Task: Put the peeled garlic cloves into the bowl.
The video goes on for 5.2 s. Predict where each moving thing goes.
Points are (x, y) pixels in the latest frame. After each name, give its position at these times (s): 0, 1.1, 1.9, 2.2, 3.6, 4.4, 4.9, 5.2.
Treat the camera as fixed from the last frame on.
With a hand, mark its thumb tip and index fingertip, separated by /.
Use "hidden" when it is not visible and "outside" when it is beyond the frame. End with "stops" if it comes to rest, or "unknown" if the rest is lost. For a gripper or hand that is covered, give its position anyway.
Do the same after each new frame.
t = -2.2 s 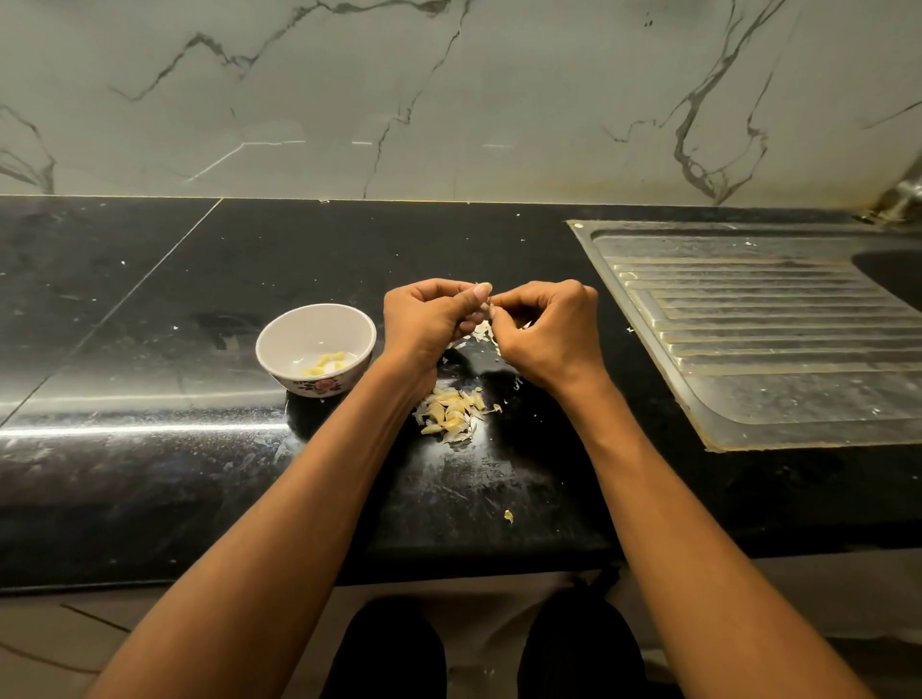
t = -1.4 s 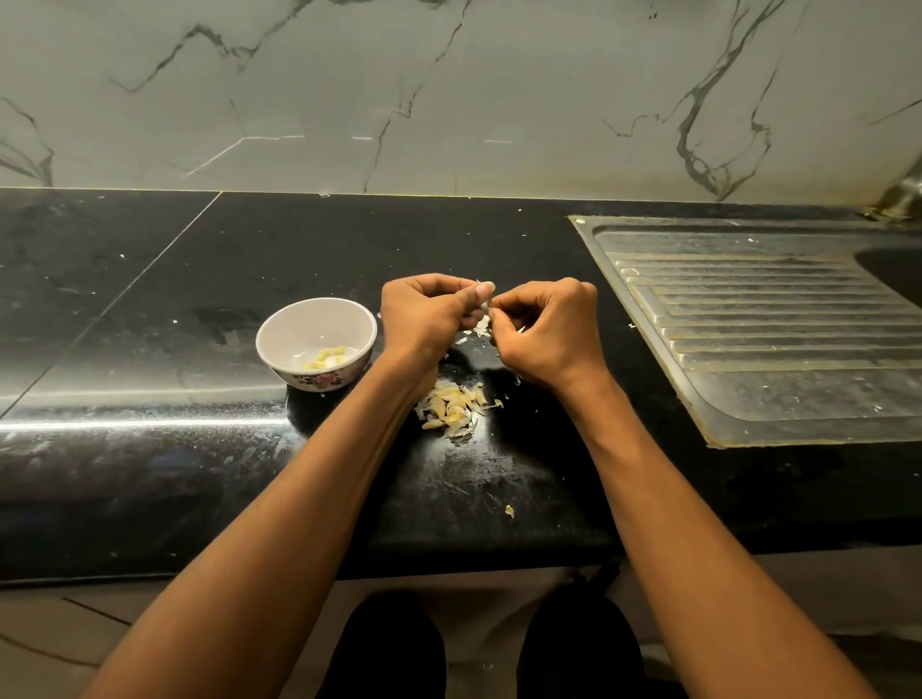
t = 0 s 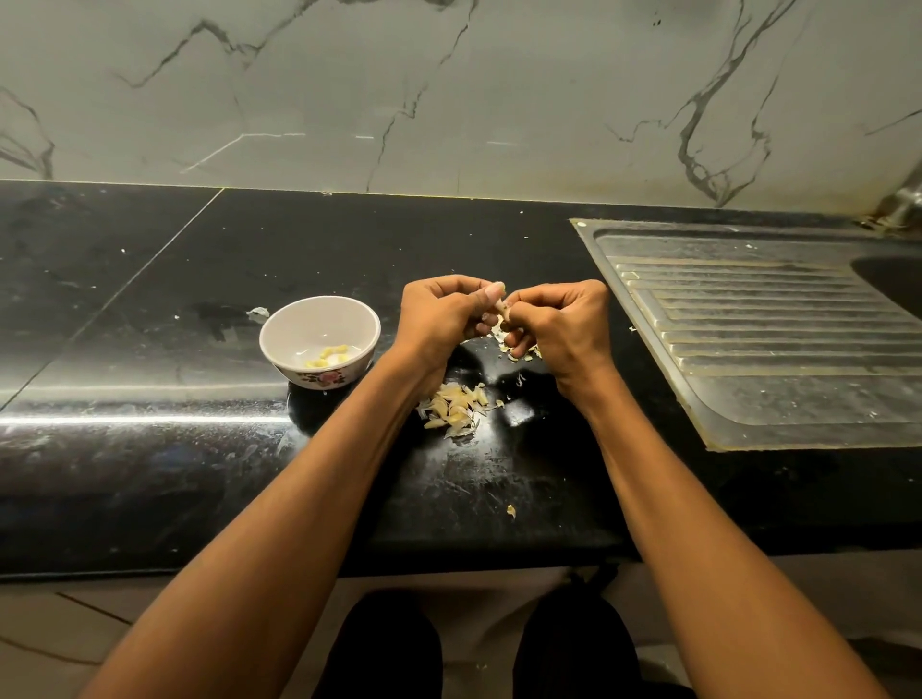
left hand: (501, 293)/(500, 300) (501, 297)/(508, 302) (489, 301)/(495, 300) (490, 295)/(495, 302) (490, 308)/(500, 307) (491, 284)/(494, 297) stops
right hand: (505, 306)/(500, 311) (510, 303)/(504, 304) (535, 298)/(523, 297) (503, 290)/(515, 288) (497, 294)/(502, 305) (507, 284)/(509, 298) (509, 292)/(508, 281) (501, 300)/(499, 299)

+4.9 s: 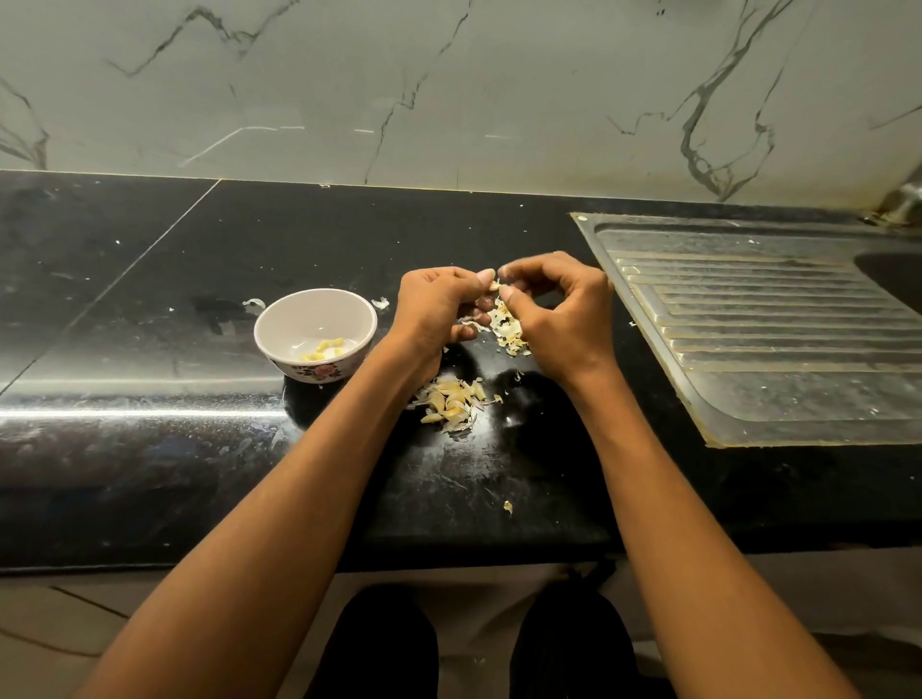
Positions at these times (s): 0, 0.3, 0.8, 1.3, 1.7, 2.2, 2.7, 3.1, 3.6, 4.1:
garlic clove: (493, 287) (491, 296) (488, 298) (489, 302) (493, 304) (493, 290) (498, 274) (511, 282) stops
left hand: (491, 279)/(490, 294) (492, 280)/(493, 302) (487, 279)/(489, 302) (490, 285)/(492, 310) (494, 288)/(494, 307) (488, 278)/(496, 295) (493, 264)/(500, 265) (500, 276)/(503, 277) (504, 298)/(506, 284) (501, 295)/(504, 282)
right hand: (508, 285)/(507, 274) (500, 294)/(497, 293) (498, 302)/(495, 296) (497, 307)/(493, 305) (499, 306)/(498, 314) (518, 290)/(514, 296) (512, 301)/(514, 293) (517, 287)/(511, 291) stops

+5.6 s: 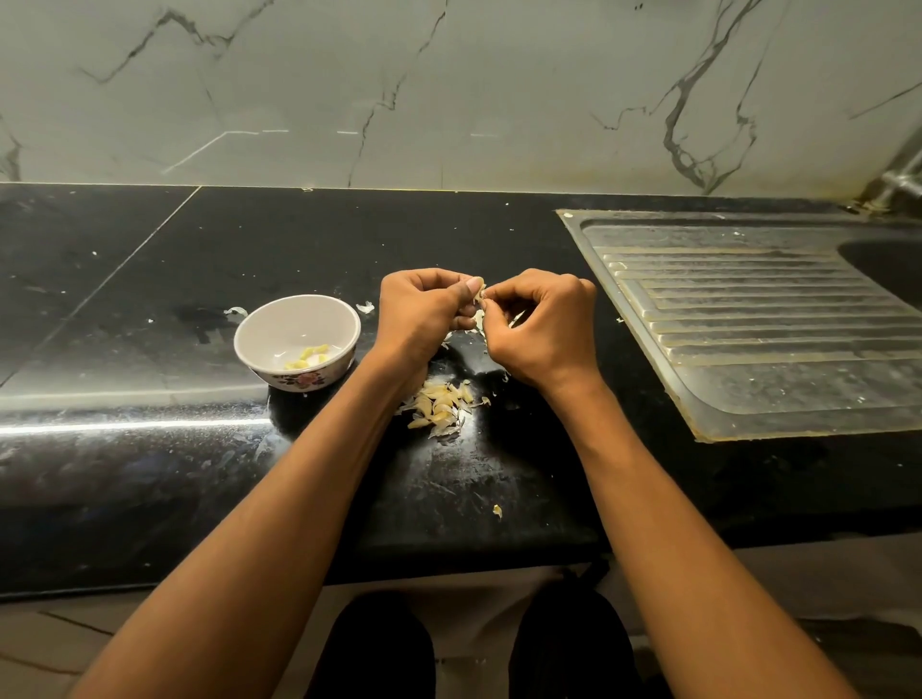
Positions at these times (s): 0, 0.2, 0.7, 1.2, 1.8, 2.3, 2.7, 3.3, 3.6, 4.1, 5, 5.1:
garlic clove: (480, 294) (479, 295) (486, 298) (483, 290) (469, 287) (476, 284) (481, 289) (491, 290) (485, 295) (492, 299) (499, 287) (498, 286)
left hand: (476, 286)/(478, 294) (479, 285)/(480, 292) (486, 289)/(486, 293) (478, 288)/(484, 297) (469, 280)/(469, 291) (465, 276)/(479, 282) (480, 299)/(487, 282) (482, 302)/(484, 290) (476, 299)/(484, 289) (475, 303)/(488, 294) (496, 294)/(498, 283) (496, 294)/(498, 281)
right hand: (487, 299)/(484, 297) (487, 301)/(485, 301) (495, 296)/(492, 310) (506, 284)/(505, 286) (522, 302)/(518, 301) (492, 300)/(489, 290) (492, 297)/(487, 294) (495, 288)/(492, 289) (490, 291)/(488, 296) (494, 299)/(488, 298) (507, 291)/(505, 296) (509, 290)/(505, 294)

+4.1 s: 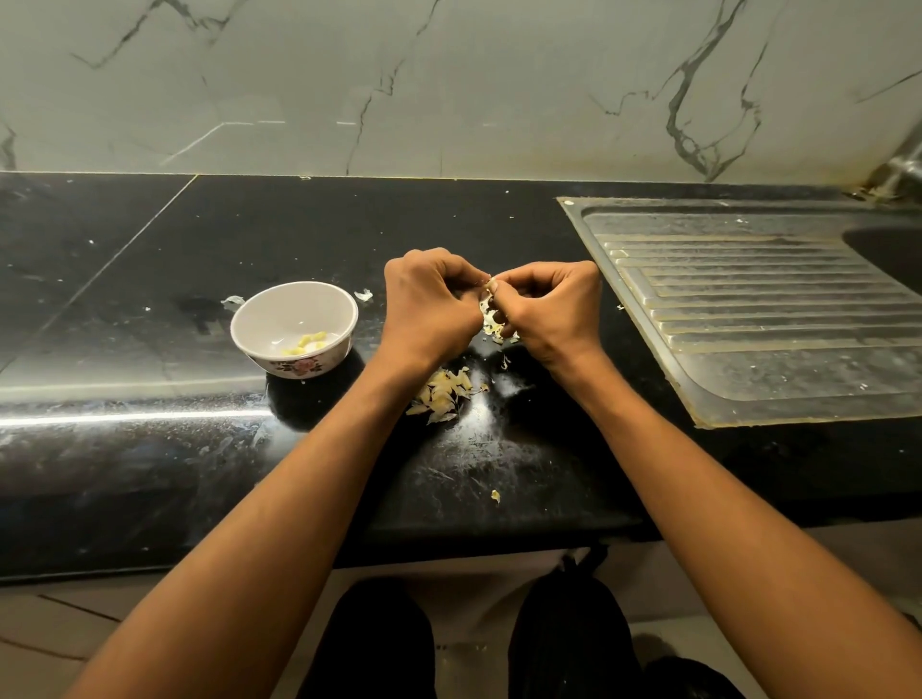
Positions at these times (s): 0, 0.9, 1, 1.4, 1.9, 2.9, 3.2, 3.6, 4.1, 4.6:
garlic clove: (491, 285) (498, 273) (496, 272) (483, 258) (476, 262) (492, 275) (496, 277) (497, 276) (499, 271) (494, 266)
left hand: (474, 290)/(487, 280) (495, 280)/(497, 269) (495, 280)/(497, 267) (485, 271)/(490, 258) (477, 277)/(482, 264) (484, 276)/(487, 277) (487, 278)/(491, 279) (488, 279)/(493, 277) (484, 282)/(490, 271) (489, 274)/(487, 260)
right hand: (493, 286)/(487, 285) (505, 277)/(504, 282) (508, 276)/(504, 280) (513, 278)/(508, 282) (494, 282)/(515, 280) (496, 276)/(495, 279) (498, 279)/(499, 284) (501, 271)/(500, 278) (511, 264)/(505, 273) (503, 271)/(497, 275)

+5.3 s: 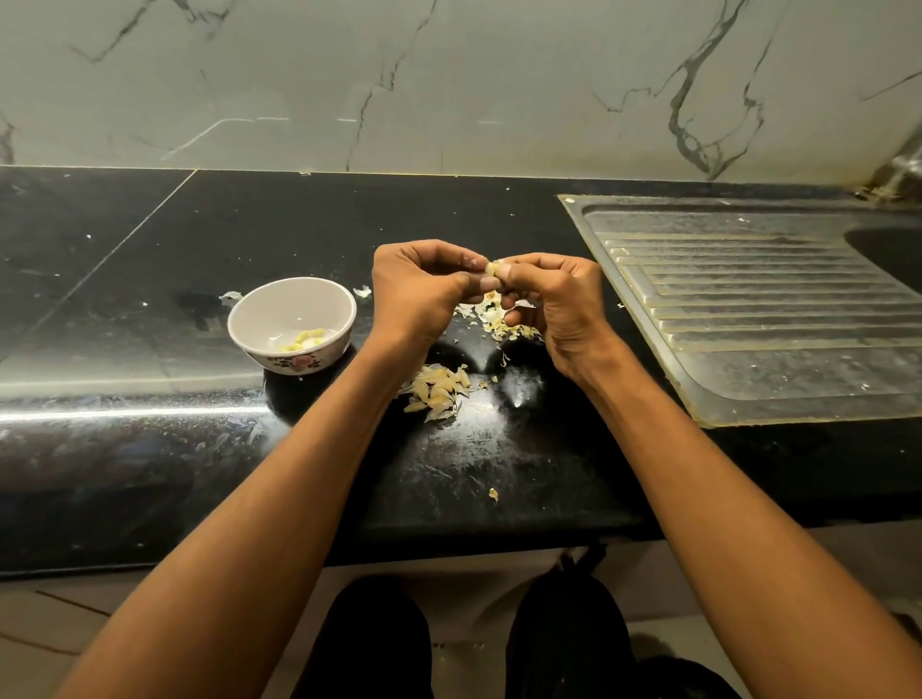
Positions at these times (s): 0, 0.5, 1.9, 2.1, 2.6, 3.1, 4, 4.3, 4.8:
left hand: (491, 286)/(483, 271) (488, 293)/(475, 280) (491, 280)/(491, 270) (484, 279)/(490, 268) (480, 277)/(488, 264) (478, 272)/(487, 267) (481, 271)/(483, 272) stops
right hand: (498, 275)/(493, 276) (491, 279)/(491, 281) (506, 267)/(504, 270) (508, 269)/(505, 269) (520, 261)/(512, 277) (510, 283)/(501, 270) (497, 270)/(494, 274) (502, 275)/(496, 279) (504, 276)/(498, 285)

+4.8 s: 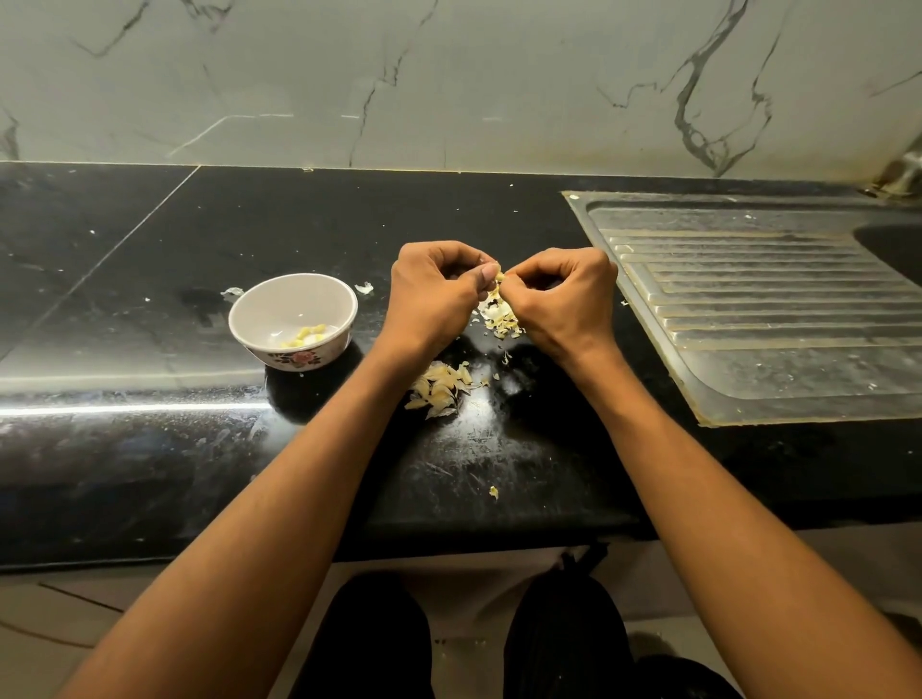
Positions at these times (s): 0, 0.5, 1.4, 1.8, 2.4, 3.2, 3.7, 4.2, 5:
garlic clove: (500, 277) (497, 269) (491, 270) (487, 265) (482, 261) (503, 267) (489, 263) stops
left hand: (488, 271)/(492, 274) (483, 261)/(494, 267) (473, 269)/(492, 271) (476, 261)/(482, 261) (467, 263)/(479, 260) (500, 275)/(495, 267) (478, 263)/(489, 267) (480, 265)/(487, 259) (484, 278)/(488, 267)
right hand: (506, 273)/(500, 282) (507, 271)/(501, 275) (507, 270)/(501, 276) (515, 261)/(512, 286) (507, 279)/(498, 257) (510, 265)/(503, 265) (521, 275)/(534, 301) (503, 274)/(502, 276) (494, 264)/(499, 270)

